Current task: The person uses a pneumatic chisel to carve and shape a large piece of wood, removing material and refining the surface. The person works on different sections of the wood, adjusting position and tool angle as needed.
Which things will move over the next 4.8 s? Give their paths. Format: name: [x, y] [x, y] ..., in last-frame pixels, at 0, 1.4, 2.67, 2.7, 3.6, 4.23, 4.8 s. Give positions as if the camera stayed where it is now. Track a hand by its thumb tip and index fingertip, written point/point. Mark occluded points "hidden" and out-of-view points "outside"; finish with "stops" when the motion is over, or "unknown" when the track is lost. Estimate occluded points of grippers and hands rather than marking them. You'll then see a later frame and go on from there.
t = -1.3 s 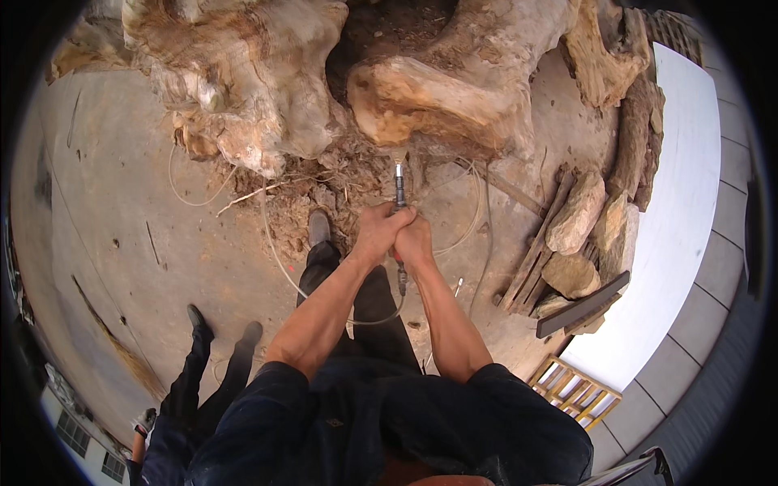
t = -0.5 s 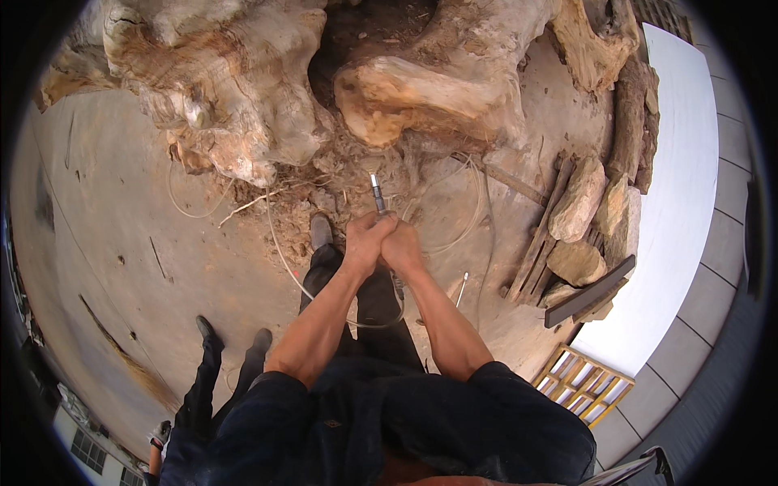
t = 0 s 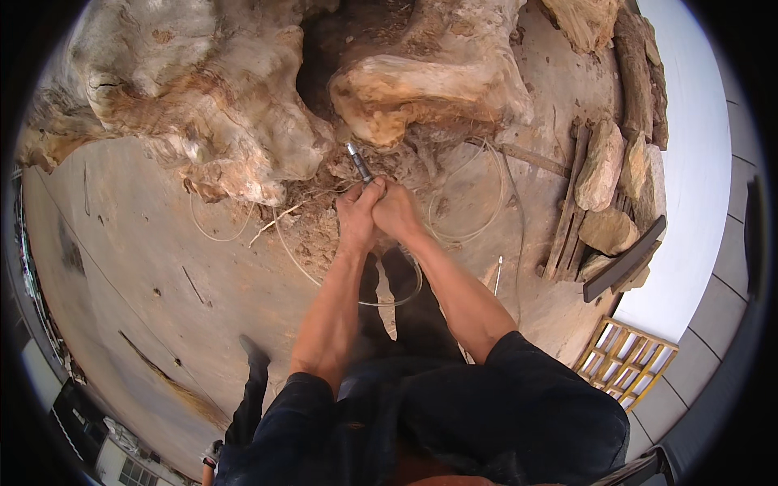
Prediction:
pneumatic rotary carving tool: [366, 174] [385, 192] [380, 207] [383, 207] [411, 153] [424, 130] [442, 128]
left hand: [378, 182]/[383, 185] [395, 199]/[400, 208] [393, 212]/[400, 210] [396, 215]/[403, 213] [431, 155]/[436, 157] [440, 128]/[448, 130] [458, 128]/[465, 131]
right hand: [376, 189]/[374, 188] [391, 209]/[389, 211] [387, 222]/[388, 223] [390, 225]/[391, 225] [423, 168]/[426, 169] [437, 141]/[437, 138] [452, 142]/[453, 140]

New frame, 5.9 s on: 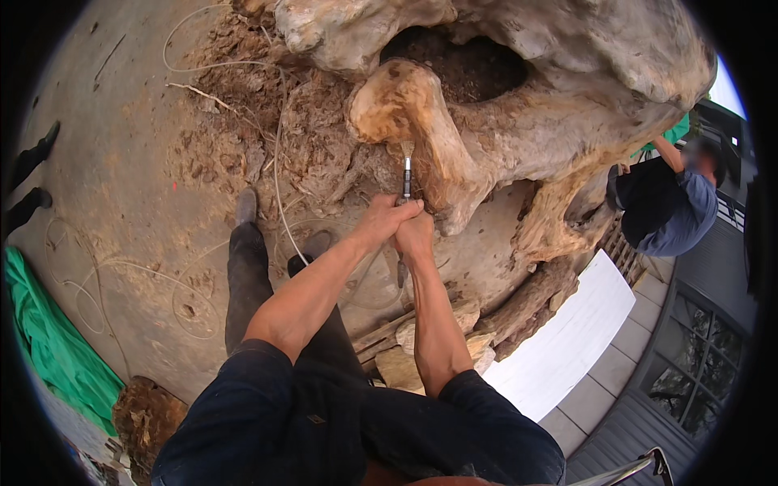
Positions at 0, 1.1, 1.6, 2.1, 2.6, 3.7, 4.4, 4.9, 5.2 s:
pneumatic rotary carving tool: [406, 193] [408, 196] [416, 224] [400, 177] [403, 183] [397, 191] [402, 173] [435, 197] [409, 157]
left hand: [421, 204]/[418, 212] [421, 207]/[417, 219] [428, 237]/[420, 249] [410, 187]/[411, 197] [414, 192]/[412, 206] [408, 200]/[400, 213] [414, 181]/[413, 193] [445, 203]/[442, 217] [420, 160]/[426, 173]
right hand: [394, 208]/[392, 217] [398, 208]/[394, 218] [404, 237]/[399, 245] [392, 196]/[392, 202] [392, 199]/[390, 209] [385, 205]/[382, 213] [401, 189]/[399, 193] [425, 214]/[425, 217] [406, 178]/[407, 178]

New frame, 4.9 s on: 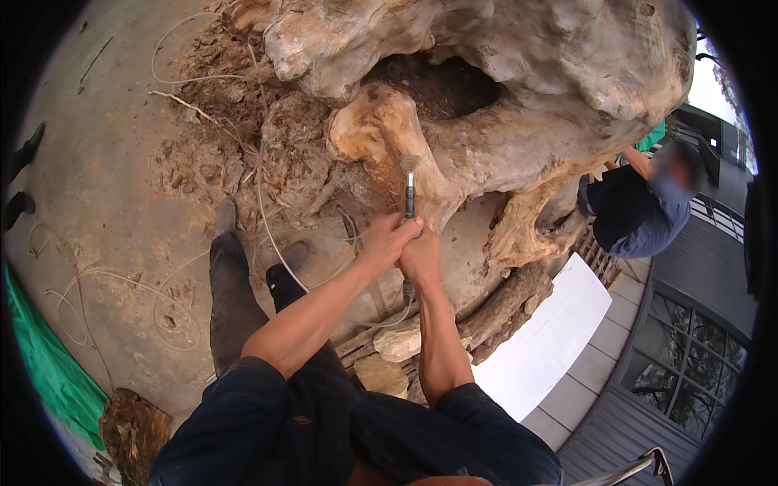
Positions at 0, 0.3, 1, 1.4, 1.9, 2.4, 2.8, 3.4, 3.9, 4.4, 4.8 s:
pneumatic rotary carving tool: [410, 211] [385, 175] [405, 201] [388, 173] [425, 205] [382, 178] [394, 198] [382, 180] [395, 198] [414, 221] [384, 189]
left hand: [419, 218]/[416, 231] [395, 179]/[401, 190] [417, 208]/[417, 221] [397, 178]/[403, 193] [435, 214]/[432, 229] [386, 172]/[395, 191] [401, 201]/[405, 219] [388, 180]/[396, 203] [401, 197]/[406, 217] [421, 221]/[423, 236] [396, 193]/[396, 207]
right hand: [400, 228]/[400, 230] [382, 195]/[383, 194] [399, 217]/[400, 227] [381, 192]/[384, 199] [415, 222]/[412, 233] [372, 206]/[376, 203] [381, 228]/[385, 228] [374, 208]/[376, 208] [380, 227]/[382, 228] [401, 248]/[402, 248] [376, 217]/[376, 217]

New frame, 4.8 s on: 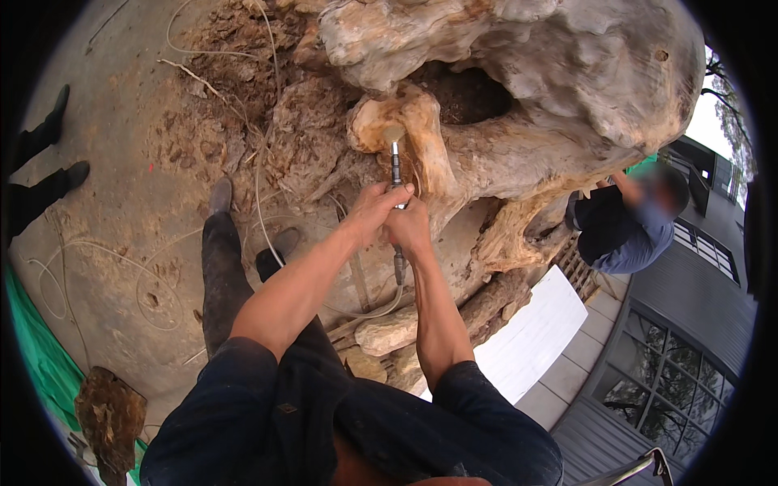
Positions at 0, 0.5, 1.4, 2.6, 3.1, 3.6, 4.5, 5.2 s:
pneumatic rotary carving tool: [396, 182] [404, 210] [398, 193] [403, 187] [410, 197] [407, 213] [427, 230] [416, 217]
left hand: [409, 187]/[406, 201] [415, 217]/[410, 228] [411, 197]/[407, 211] [415, 193]/[417, 202] [424, 205]/[421, 215] [421, 221]/[419, 231] [442, 241]/[434, 253] [431, 224]/[427, 236]
right hand: [386, 208]/[385, 208] [387, 233]/[388, 233] [385, 216]/[384, 218] [391, 211]/[392, 212] [399, 219]/[400, 223] [398, 239]/[397, 242] [416, 247]/[412, 253] [406, 237]/[404, 242]

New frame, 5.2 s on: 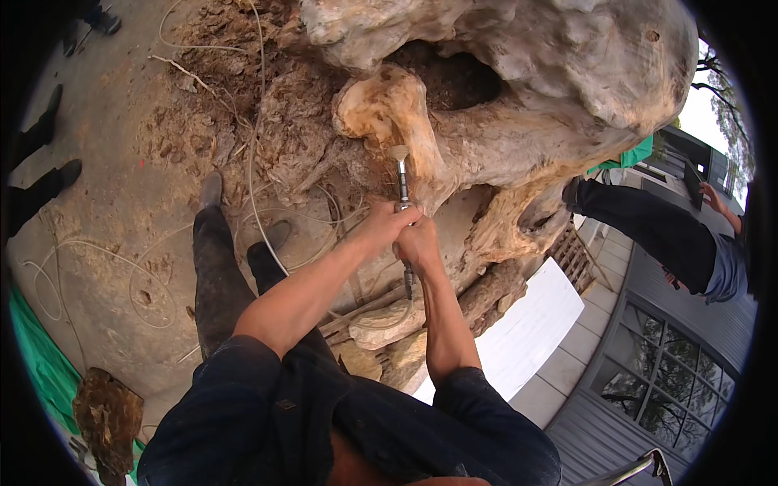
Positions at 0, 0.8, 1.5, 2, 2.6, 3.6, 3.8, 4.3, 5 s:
pneumatic rotary carving tool: [404, 203] [394, 184] [386, 198] [381, 217] [382, 209] [378, 216] [378, 225] [390, 201] [396, 206]
left hand: [420, 209]/[416, 222] [409, 190]/[405, 203] [401, 206]/[395, 221] [395, 225]/[389, 237] [396, 216]/[390, 227] [392, 225]/[385, 236] [392, 230]/[386, 240] [403, 210]/[399, 218] [410, 214]/[406, 222]
right hand: [394, 224]/[393, 229] [383, 198]/[381, 207] [375, 212]/[374, 220] [368, 233]/[367, 238] [371, 220]/[371, 232] [365, 230]/[365, 238] [366, 236]/[366, 243] [378, 214]/[378, 222] [386, 221]/[385, 230]

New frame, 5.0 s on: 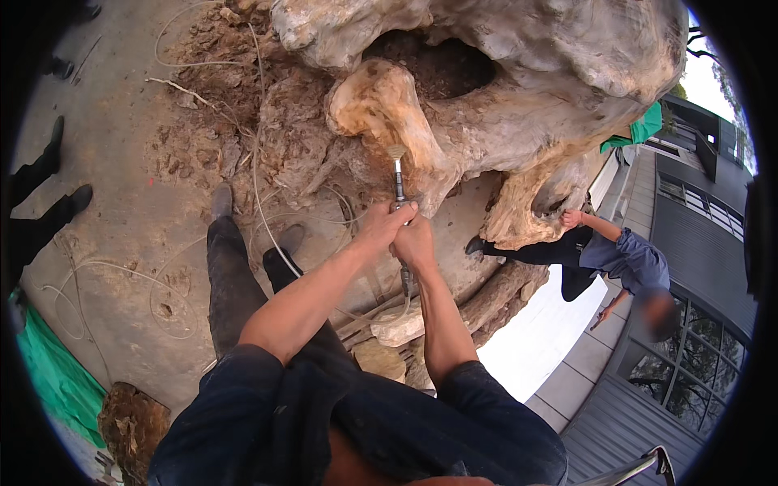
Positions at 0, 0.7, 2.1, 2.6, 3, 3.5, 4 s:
pneumatic rotary carving tool: [400, 200] [400, 206] [400, 226] [398, 222] [392, 201] [398, 185] [396, 189]
left hand: [414, 207]/[411, 216] [413, 211]/[410, 222] [412, 230]/[408, 243] [411, 228]/[406, 241] [405, 207]/[402, 218] [410, 190]/[409, 203] [408, 194]/[408, 208]
right hand: [391, 217]/[391, 225] [390, 222]/[390, 231] [389, 240]/[389, 247] [387, 239]/[386, 246] [382, 218]/[382, 226] [388, 203]/[388, 209] [388, 208]/[387, 214]

